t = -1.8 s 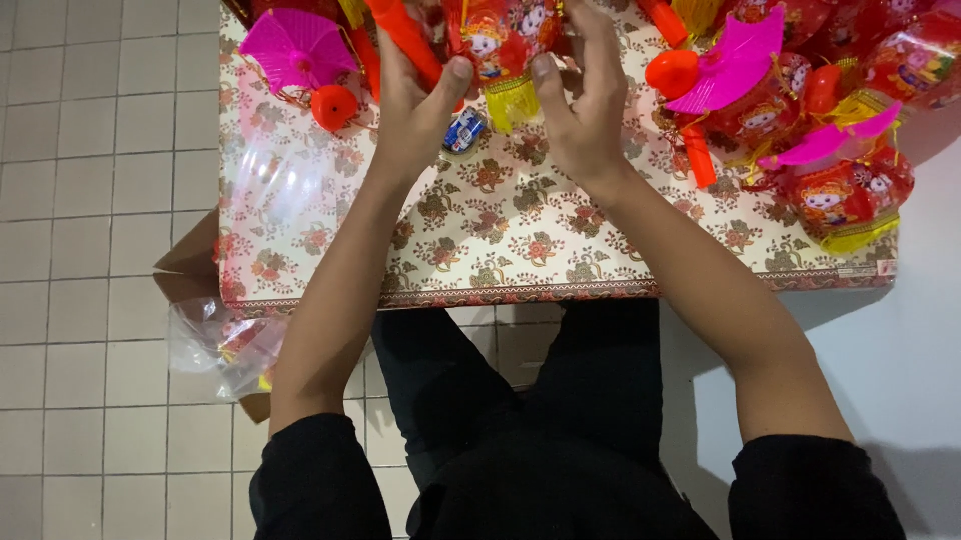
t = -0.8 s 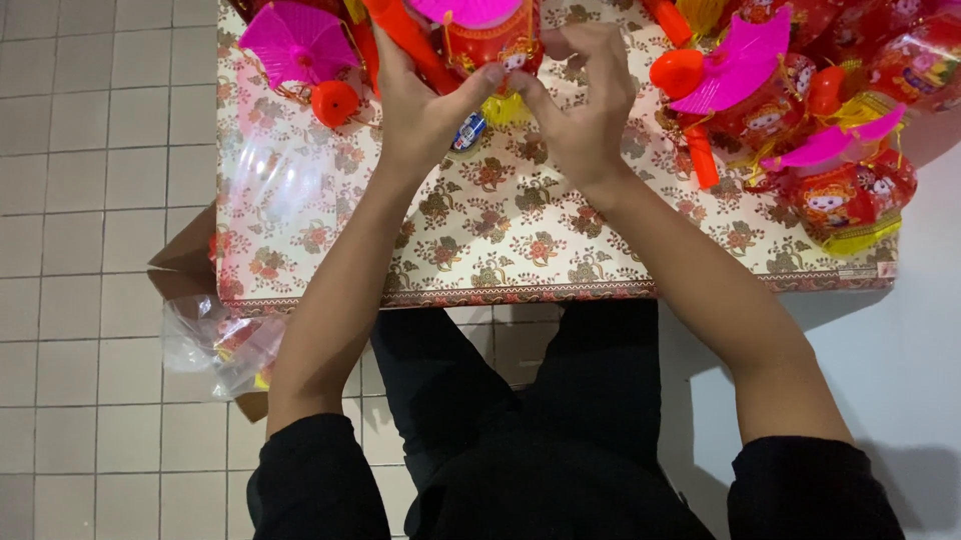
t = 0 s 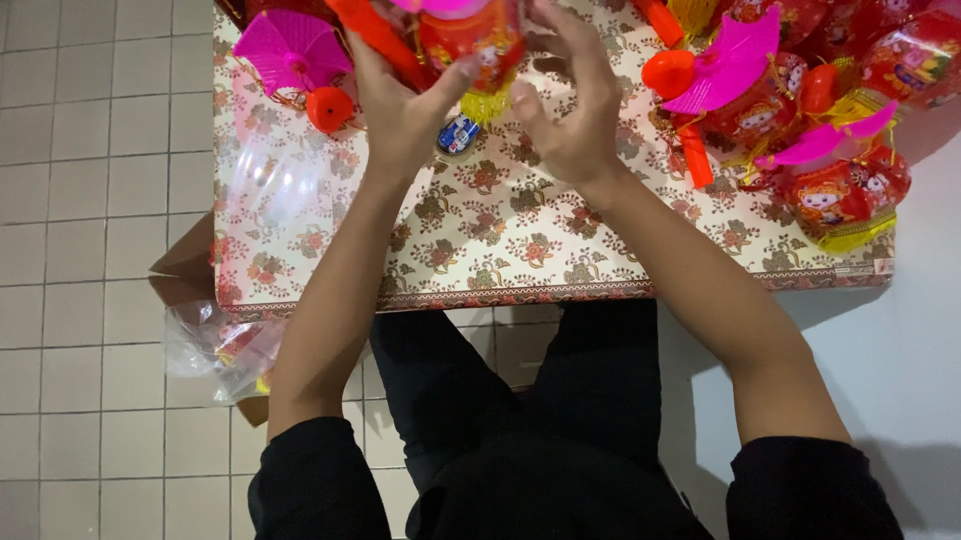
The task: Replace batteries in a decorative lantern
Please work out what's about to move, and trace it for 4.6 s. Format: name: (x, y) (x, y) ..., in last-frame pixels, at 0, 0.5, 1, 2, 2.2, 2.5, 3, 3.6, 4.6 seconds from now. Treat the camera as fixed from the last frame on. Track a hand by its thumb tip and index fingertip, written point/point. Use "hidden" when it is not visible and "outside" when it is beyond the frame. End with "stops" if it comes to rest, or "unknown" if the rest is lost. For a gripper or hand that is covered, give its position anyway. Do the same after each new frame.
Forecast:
red lantern with pink canopy and yellow tassel: (470, 33) (490, 44) (488, 50) (510, 49) (510, 55) (488, 48) (487, 41) (514, 32) (544, 31)
orange-red lantern handle: (378, 36) (391, 39) (395, 47) (392, 45) (402, 43) (389, 46) (383, 39) (402, 40) (407, 29)
left hand: (475, 57)/outside (472, 69)/(412, 3) (488, 68)/(421, 2) (443, 47)/(424, 23) (471, 63)/outside (458, 56)/(418, 2) (441, 40)/(403, 15) (434, 43)/(419, 23) (402, 24)/(444, 34)
right hand: (519, 75)/(542, 6) (539, 88)/(551, 4) (528, 66)/(558, 32) (547, 66)/outside (546, 71)/(572, 15) (556, 57)/(569, 25) (518, 71)/(536, 65) (518, 73)/(561, 3) (583, 16)/outside

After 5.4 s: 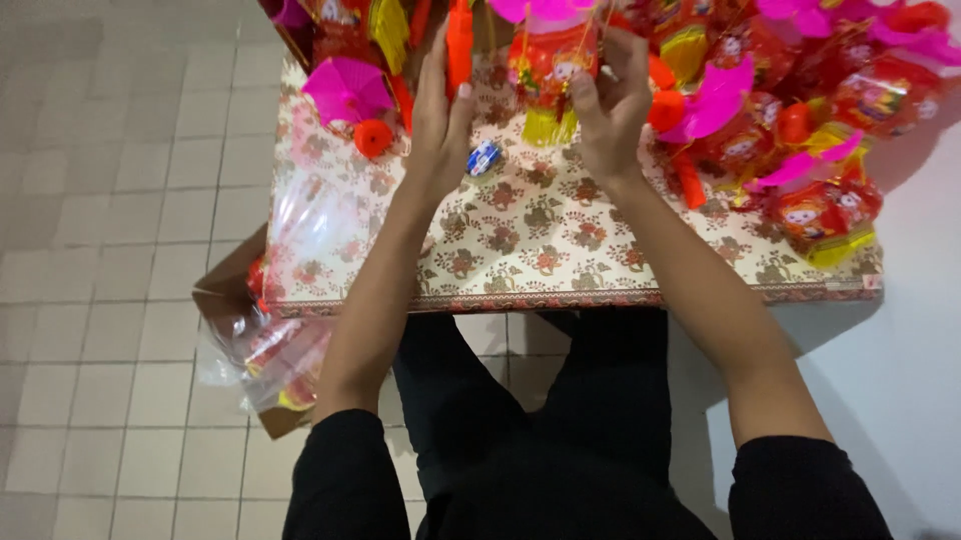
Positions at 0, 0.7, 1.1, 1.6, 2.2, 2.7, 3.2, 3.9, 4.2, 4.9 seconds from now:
red lantern with pink canopy and yellow tassel: (553, 57) (687, 44) (732, 39) (740, 36) (840, 56) stops
orange-red lantern handle: (459, 45) (612, 24) (677, 28) (684, 41) (755, 58) stops
red lantern with pink canopy and yellow tassel: (347, 93) (347, 93) (347, 93) (347, 93) (347, 93) (347, 93) (360, 72) (329, 76) (473, 72) (609, 4)
orange-red lantern handle: hidden hidden hidden hidden hidden hidden hidden (379, 137) (404, 172) (479, 93)
red lantern with pink canopy and yellow tassel: (342, 21) (342, 21) (342, 21) (342, 21) (342, 21) (342, 21) (342, 21) (385, 46) (384, 50) (383, 58)
left hand: (468, 82)/(444, 23) (626, 58)/outside (690, 44)/outside (688, 50)/(668, 21) (643, 51)/(644, 19) (401, 28)/(385, 15) (373, 68)/(343, 61) (314, 128)/(283, 111) (412, 128)/(421, 97) (461, 68)/(446, 54)
right hand: (576, 70)/(595, 37) (706, 55)/(756, 7) (755, 72)/(775, 62) (759, 66)/(777, 56) (711, 115)/(709, 128) (539, 100)/(543, 95) (515, 82)/(504, 83) (514, 94)/(507, 98) (547, 91)/(548, 7) outside/(592, 4)

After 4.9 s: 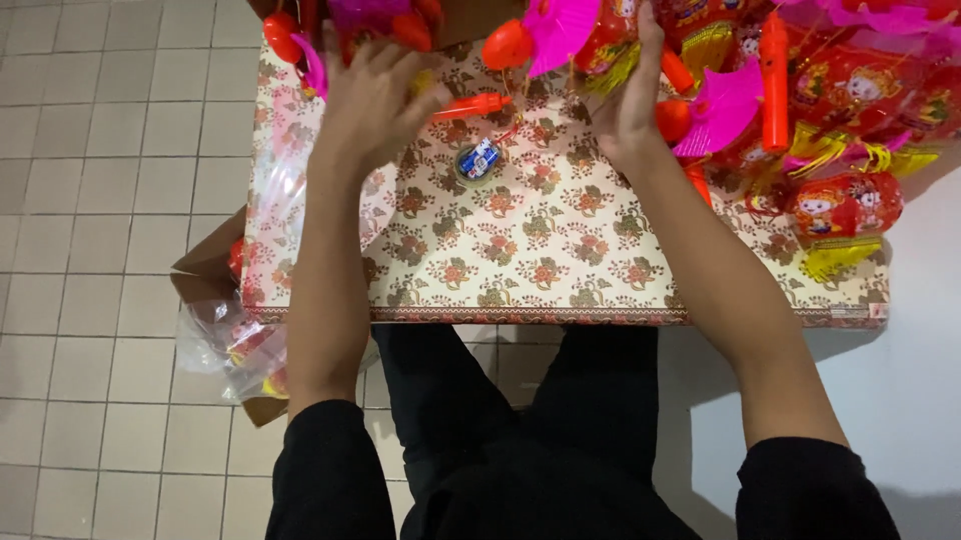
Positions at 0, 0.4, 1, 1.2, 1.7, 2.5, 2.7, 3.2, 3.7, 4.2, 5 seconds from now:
red lantern with pink canopy and yellow tassel: (601, 30) (579, 36) (573, 55) (568, 60) (568, 63) (579, 53) stops
orange-red lantern handle: (468, 106) (455, 106) (444, 94) (442, 100) (459, 129) (477, 134) (482, 141) (472, 130) (488, 122) (477, 124) (485, 115)
orange-red handle cap: (502, 100) (480, 106) (460, 78) (461, 84) (482, 113) (507, 123) (508, 128) (505, 121) (515, 118) (515, 113) (511, 111)
left hand: (449, 82)/(437, 63) (469, 115)/(466, 101) (479, 123)/(451, 109) (456, 121)/(448, 128) (475, 164)/(452, 158) (493, 161)/(493, 145) (497, 170)/(486, 156) (484, 145)/(492, 127) (498, 130)/(500, 106) (489, 149)/(479, 111) (495, 110)/(486, 97)
right hand: (641, 18)/(591, 18) (632, 18)/(618, 4) (559, 58)/outside (555, 69)/(585, 1) (544, 85)/(553, 40) (523, 109)/(516, 85) (522, 114)/(509, 90) (493, 123)/(498, 104) (501, 129)/(512, 102) (501, 127)/(515, 98) (505, 117)/(509, 94)

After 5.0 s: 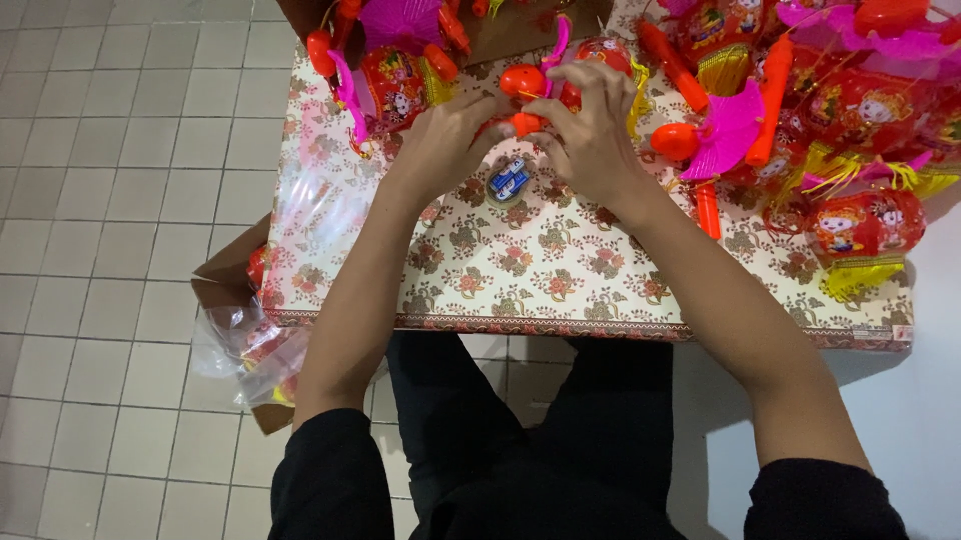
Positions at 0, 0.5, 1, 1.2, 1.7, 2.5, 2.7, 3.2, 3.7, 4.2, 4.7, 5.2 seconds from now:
orange-red lantern handle: (505, 127) (504, 126) (505, 126) (504, 131) (494, 132) (486, 115) (484, 109) (488, 113) (489, 115) (492, 118) stops
orange-red handle cap: (530, 125) (530, 121) (530, 123) (529, 126) (530, 125) (532, 138) (521, 148) stops
pair of blue and white batteries: (508, 180) (508, 180) (508, 180) (508, 180) (508, 180) (508, 180) (508, 180) (508, 180) (503, 187) (523, 121) (514, 128) (528, 127)
left hand: (515, 123)/(507, 111) (509, 122)/(501, 113) (504, 115)/(502, 106) (509, 117)/(499, 118) (494, 115)/(494, 134) (499, 134)/(503, 111) (500, 120)/(500, 97) (501, 124)/(497, 100) (506, 125)/(500, 101) (505, 128)/(502, 104) (503, 132)/(505, 107) (511, 128)/(507, 111)
right hand: (524, 130)/(528, 109) (524, 132)/(531, 105) (525, 131)/(532, 106) (522, 135)/(527, 110) (528, 127)/(535, 110) (544, 129)/(528, 112) (563, 112)/(538, 114) (514, 172)/(514, 161) (510, 181)/(510, 167) (535, 131)/(547, 124) (527, 144)/(537, 140) (534, 134)/(548, 125)

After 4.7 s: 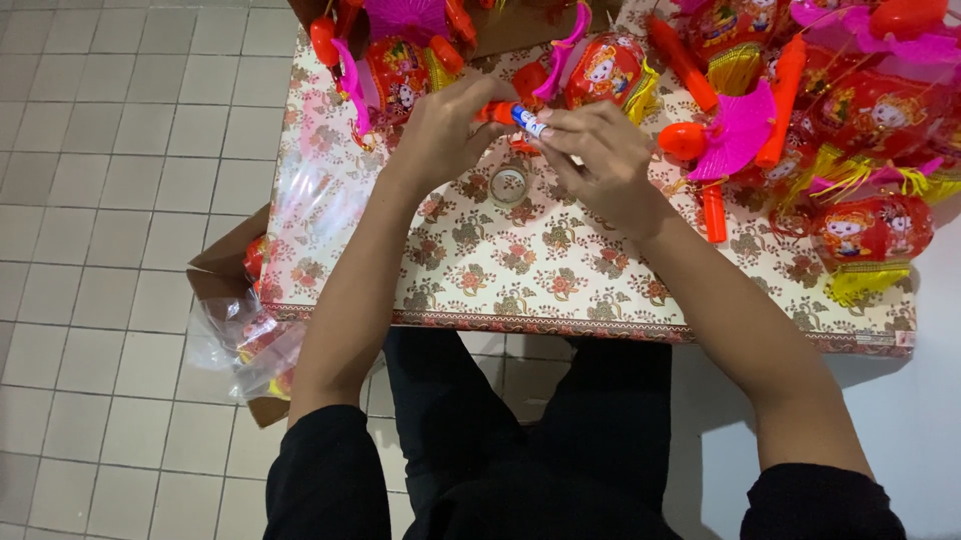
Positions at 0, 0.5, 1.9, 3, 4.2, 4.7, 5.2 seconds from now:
orange-red lantern handle: (495, 112) (502, 114) (533, 122) (507, 110) (531, 112) (532, 111) (506, 149)
orange-red handle cap: (524, 147) (524, 147) (524, 147) (524, 147) (563, 83) (553, 90) (547, 98)
pair of blue and white batteries: (530, 121) (544, 121) (561, 134) (534, 98) hidden hidden hidden
left hand: (508, 126)/(511, 101) (516, 123)/(514, 105) (552, 138)/(546, 103) (526, 111)/(535, 78) (524, 107)/(543, 102) (531, 111)/(536, 121) (516, 113)/(532, 143)
right hand: (534, 140)/(544, 136) (541, 129)/(555, 120) (568, 109)/(555, 101) (558, 113)/(547, 79) (556, 102)/(565, 80) (546, 108)/(536, 83) (547, 116)/(526, 96)

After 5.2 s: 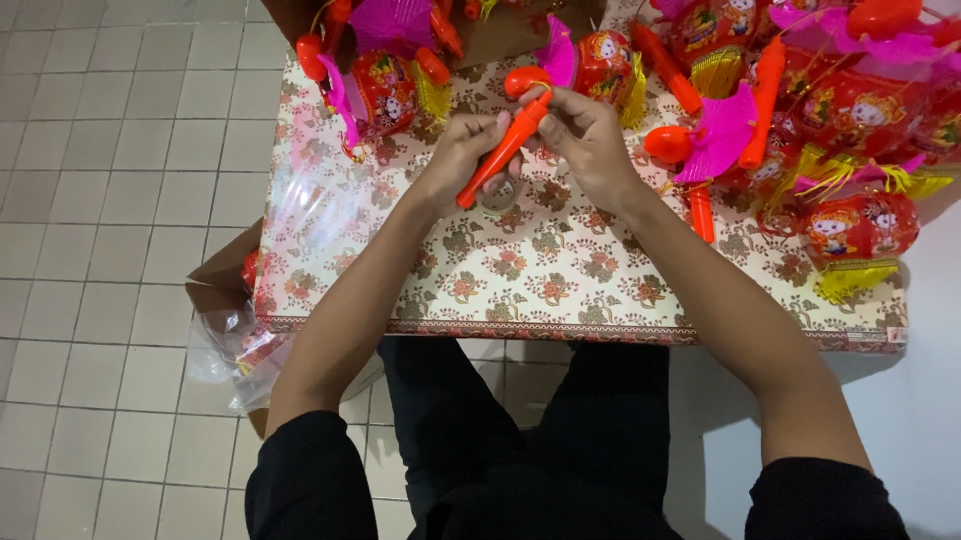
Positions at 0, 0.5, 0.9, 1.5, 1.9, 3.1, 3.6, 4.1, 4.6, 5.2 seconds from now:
orange-red lantern handle: (500, 154) (516, 124) (529, 115) (529, 114) (518, 132) (525, 126) (523, 126) (519, 128) (521, 120) (480, 78)
orange-red handle cap: (538, 104) (544, 97) (555, 90) (556, 90) (555, 90) (557, 85) (555, 89) (554, 90) (561, 85) (497, 41)
left hand: (509, 119)/(526, 148) (531, 136)/(525, 123) (522, 124)/(529, 112) (521, 124)/(520, 124) (521, 119)/(515, 145) (535, 138)/(517, 137) (541, 148)/(515, 143) (530, 148)/(515, 128) (531, 132)/(511, 131) (498, 90)/(481, 59)
right hand: (538, 121)/(518, 102) (536, 111)/(529, 99) (547, 101)/(540, 85) (547, 100)/(544, 95) (549, 101)/(543, 89) (553, 96)/(544, 84) (546, 102)/(542, 96) (544, 98)/(545, 103) (554, 94)/(549, 90) (609, 79)/(597, 40)

